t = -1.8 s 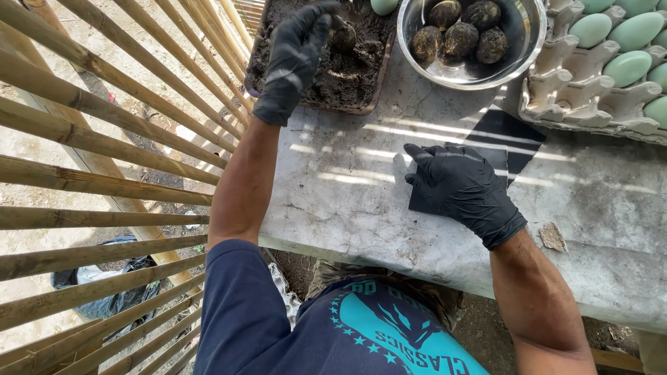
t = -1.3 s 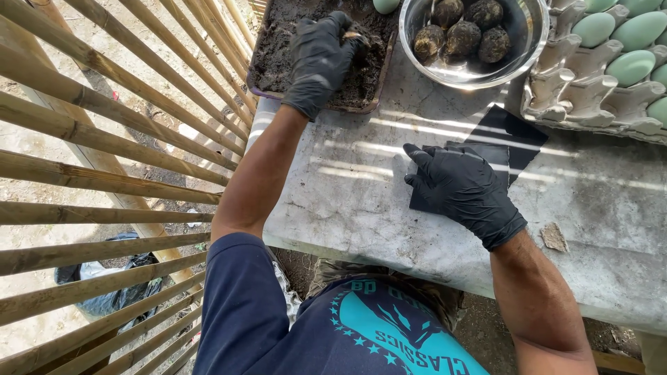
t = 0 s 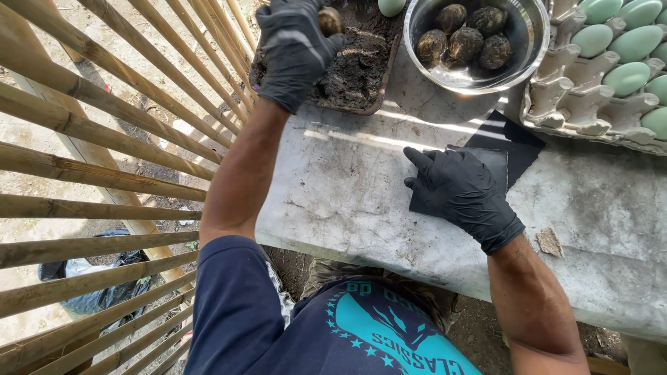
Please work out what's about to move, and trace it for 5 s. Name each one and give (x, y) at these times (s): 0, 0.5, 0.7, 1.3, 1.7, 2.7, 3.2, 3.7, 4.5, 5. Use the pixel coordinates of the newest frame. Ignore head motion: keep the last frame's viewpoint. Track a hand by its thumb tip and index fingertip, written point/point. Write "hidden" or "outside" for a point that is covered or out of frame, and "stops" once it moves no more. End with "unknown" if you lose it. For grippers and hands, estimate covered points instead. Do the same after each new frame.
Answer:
mud-coated duck egg: (328, 21) (311, 43) (315, 58) (319, 67) (321, 70) (472, 32) (475, 68) (481, 70) stops
left hand: (342, 31)/(319, 24) (301, 24)/(304, 22) (316, 38)/(321, 34) (316, 78)/(316, 43) (329, 91)/(320, 52) (475, 47)/(465, 20) (467, 73)/(468, 52) (478, 58)/(485, 47) (447, 12)/(439, 4) unknown

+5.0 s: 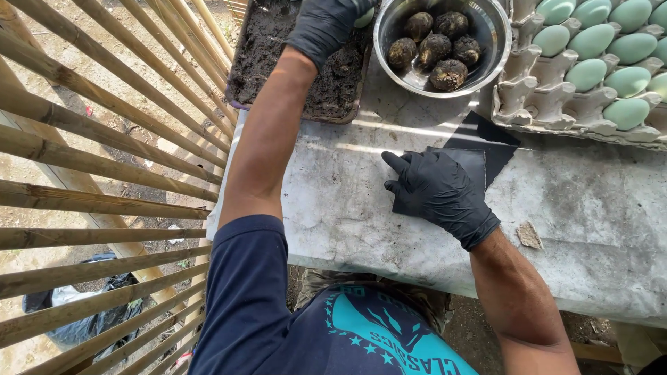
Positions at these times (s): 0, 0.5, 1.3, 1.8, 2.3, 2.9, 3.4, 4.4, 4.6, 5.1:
pale green duck egg: hidden (347, 12) (305, 80) (304, 57) (308, 57) (321, 76) (284, 77) (286, 85) (290, 83) (303, 82)
right hand: (388, 184)/(383, 148) (390, 185)/(388, 155) (390, 188)/(387, 158) (390, 188)/(387, 157) (389, 187)/(389, 160) (388, 189)/(388, 161) (388, 190)/(388, 165) (387, 192)/(385, 164) (386, 192)/(385, 165) (389, 188)/(390, 162)

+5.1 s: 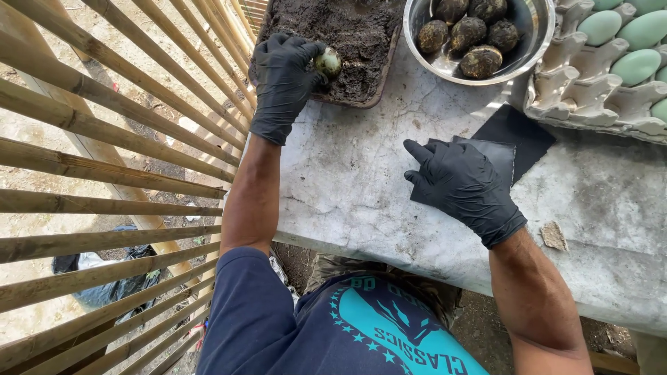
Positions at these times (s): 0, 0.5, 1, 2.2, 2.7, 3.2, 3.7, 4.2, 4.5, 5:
pale green duck egg: (327, 61) (339, 41) (337, 37) (341, 4) (339, 18) (337, 19) (317, 20) (298, 24) (286, 26) (267, 49)
left hand: (319, 65)/(324, 44) (334, 34)/(330, 19) (318, 13)/(319, 21) (322, 7)/(331, 19) (327, 14)/(329, 21) (336, 21)/(332, 9) (311, 5)/(312, 9) (307, 19)/(311, 21) (279, 27)/(288, 12) (271, 61)/(270, 25)

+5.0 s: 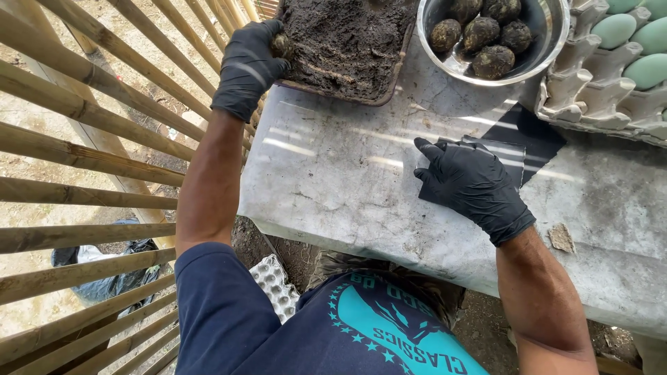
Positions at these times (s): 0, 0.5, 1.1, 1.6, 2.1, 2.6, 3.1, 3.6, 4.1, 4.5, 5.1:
pale green duck egg: (280, 45) (326, 34) (375, 24) (347, 36) (322, 40) (329, 18) (331, 22) (367, 0) (376, 26) (363, 42) (353, 21)
left hand: (284, 57)/(285, 21) (333, 42)/(334, 20) (356, 7)/(355, 17) (360, 24)/(342, 21) (306, 33)/(320, 21) (346, 19)/(339, 6) (320, 15)/(328, 19) (370, 13)/(373, 5) (374, 15)/(386, 8) (370, 40)/(365, 23) (355, 4)/outside

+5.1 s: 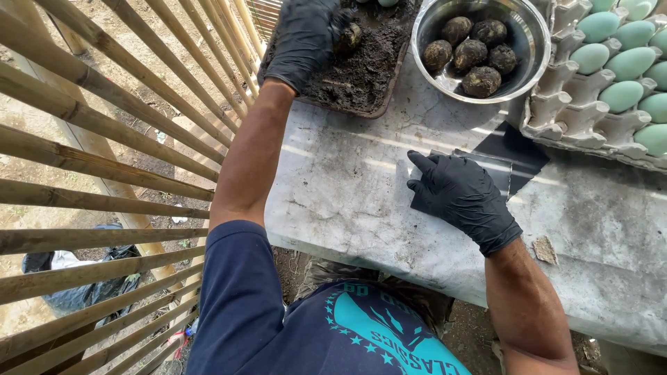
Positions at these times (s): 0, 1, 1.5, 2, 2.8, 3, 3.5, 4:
pale green duck egg: (349, 35) (360, 77) (355, 63) (353, 46) (359, 35) (351, 36) (372, 46) (348, 31)
left hand: (352, 20)/(348, 2) (373, 99)/(366, 54) (364, 67)/(366, 46) (332, 20)/(342, 0) (347, 25)/(366, 9) (325, 43)/(348, 17) (366, 20)/(358, 24) (312, 12)/outside

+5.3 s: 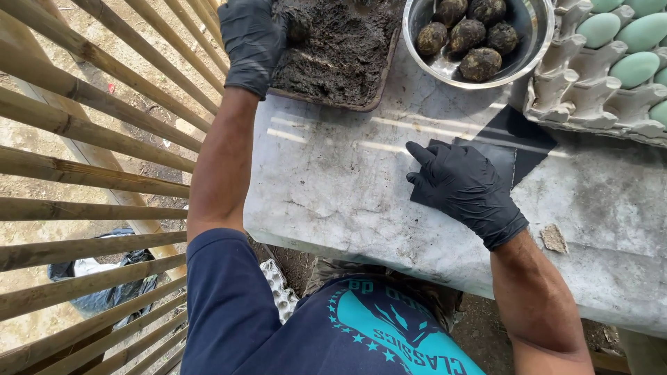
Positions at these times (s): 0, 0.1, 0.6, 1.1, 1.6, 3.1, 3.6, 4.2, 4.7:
pale green duck egg: (296, 28) (294, 30) (314, 46) (329, 51) (346, 67) (339, 69) (339, 59) (345, 51) (358, 24)
left hand: (276, 14)/outside (275, 3)/(268, 7) (298, 33)/(304, 9) (301, 42)/(316, 21) (342, 49)/(342, 44) (335, 79)/(334, 39) (345, 44)/(326, 35) (310, 39)/(342, 24) (346, 5)/outside

